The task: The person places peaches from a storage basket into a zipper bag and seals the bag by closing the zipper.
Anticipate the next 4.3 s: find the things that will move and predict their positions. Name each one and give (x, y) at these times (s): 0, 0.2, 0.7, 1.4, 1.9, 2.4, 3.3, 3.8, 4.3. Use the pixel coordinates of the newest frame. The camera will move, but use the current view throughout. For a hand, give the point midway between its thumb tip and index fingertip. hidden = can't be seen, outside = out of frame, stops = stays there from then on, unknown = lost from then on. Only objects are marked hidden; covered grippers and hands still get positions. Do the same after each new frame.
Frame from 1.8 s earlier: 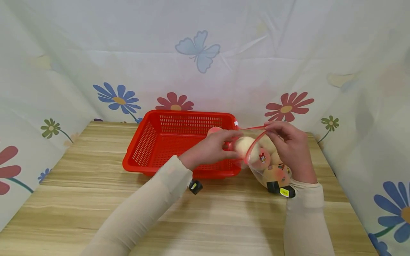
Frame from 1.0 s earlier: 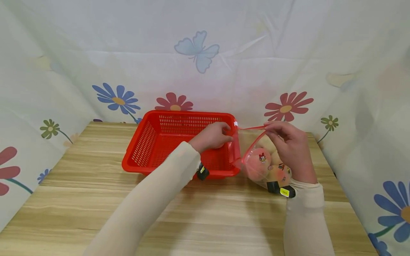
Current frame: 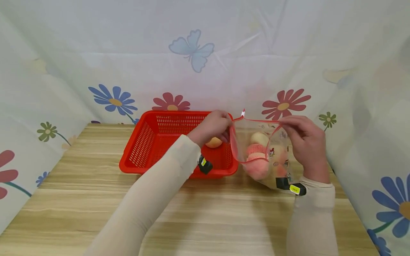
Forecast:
left hand: (229, 127) (229, 126) (227, 128) (230, 125) (234, 119) (230, 118) (214, 122) (209, 127) (212, 131)
right hand: (274, 123) (270, 126) (260, 132) (251, 137) (257, 132) (256, 128) (264, 126) (268, 127) (269, 127)

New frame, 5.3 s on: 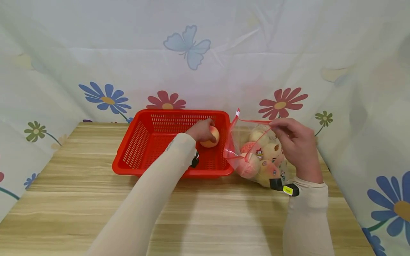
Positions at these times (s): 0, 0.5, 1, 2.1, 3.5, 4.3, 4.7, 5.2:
yellow-pink peach: (209, 137) (205, 135) (204, 133) (206, 136) (228, 138) (243, 143) stops
left hand: (212, 133) (208, 132) (206, 131) (206, 134) (227, 138) (235, 136) (231, 131) (230, 124)

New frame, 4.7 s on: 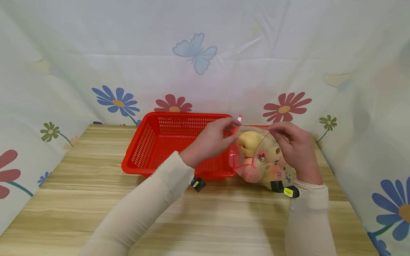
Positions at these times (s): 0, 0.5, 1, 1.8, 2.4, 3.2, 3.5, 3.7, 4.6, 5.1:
clear cartoon-print zipper bag: (264, 158) (264, 158) (264, 157) (263, 157) (262, 155) (275, 159) (281, 162) (283, 164) (288, 174) (285, 167)
yellow-pink peach: (250, 144) (250, 144) (252, 144) (252, 145) (251, 145) (254, 147) (251, 154) (253, 158) (273, 181) (269, 172)
left hand: (235, 132) (235, 126) (238, 126) (237, 124) (235, 123) (236, 119) (240, 126) (243, 129) (249, 174) (253, 159)
right hand: (265, 131) (265, 131) (265, 131) (257, 148) (248, 180) (309, 163) (328, 156) (334, 151) (339, 143) (337, 142)

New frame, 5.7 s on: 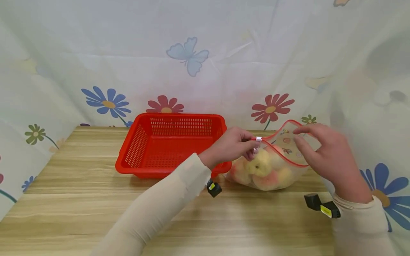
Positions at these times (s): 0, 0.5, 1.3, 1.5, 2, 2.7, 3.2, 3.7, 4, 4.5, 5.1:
yellow-pink peach: (259, 163) (259, 163) (258, 162) (255, 162) (251, 161) (246, 159) (245, 159) stops
left hand: (255, 148) (256, 146) (254, 146) (249, 146) (244, 144) (238, 143) (235, 142) (232, 141) (231, 141) (229, 140) (228, 140)
right hand: (288, 136) (252, 142) (252, 142) (254, 142) (256, 144) (259, 145) (262, 146) (266, 147) (269, 147) (275, 148) (283, 148)

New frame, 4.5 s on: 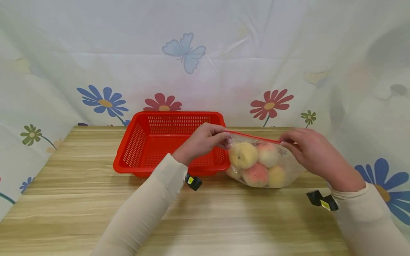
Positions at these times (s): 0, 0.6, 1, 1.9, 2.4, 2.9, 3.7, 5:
clear cartoon-print zipper bag: (265, 160) (265, 160) (266, 160) (267, 159) (267, 159) (268, 159) (267, 160) (255, 157)
yellow-pink peach: (243, 155) (242, 154) (242, 153) (242, 152) (243, 152) (243, 151) (247, 145) (244, 140)
left hand: (228, 138) (226, 138) (225, 137) (224, 136) (224, 135) (225, 134) (233, 120) (235, 113)
right hand: (274, 146) (282, 146) (288, 146) (301, 147) (311, 147) (315, 149) (306, 171) (253, 128)

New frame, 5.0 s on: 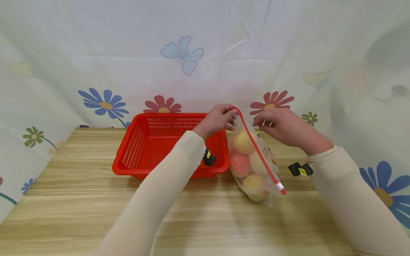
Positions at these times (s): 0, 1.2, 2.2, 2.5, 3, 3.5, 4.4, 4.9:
clear cartoon-print zipper bag: (254, 159) (254, 160) (257, 161) (261, 163) (266, 173) (274, 174) (268, 160) (266, 156)
left hand: (234, 115) (254, 167) (242, 161) (238, 150) (236, 146) (241, 133) (240, 127) (266, 163)
right hand: (252, 130) (236, 124) (271, 120) (285, 126) (307, 148) (300, 142) (275, 123) (271, 148)

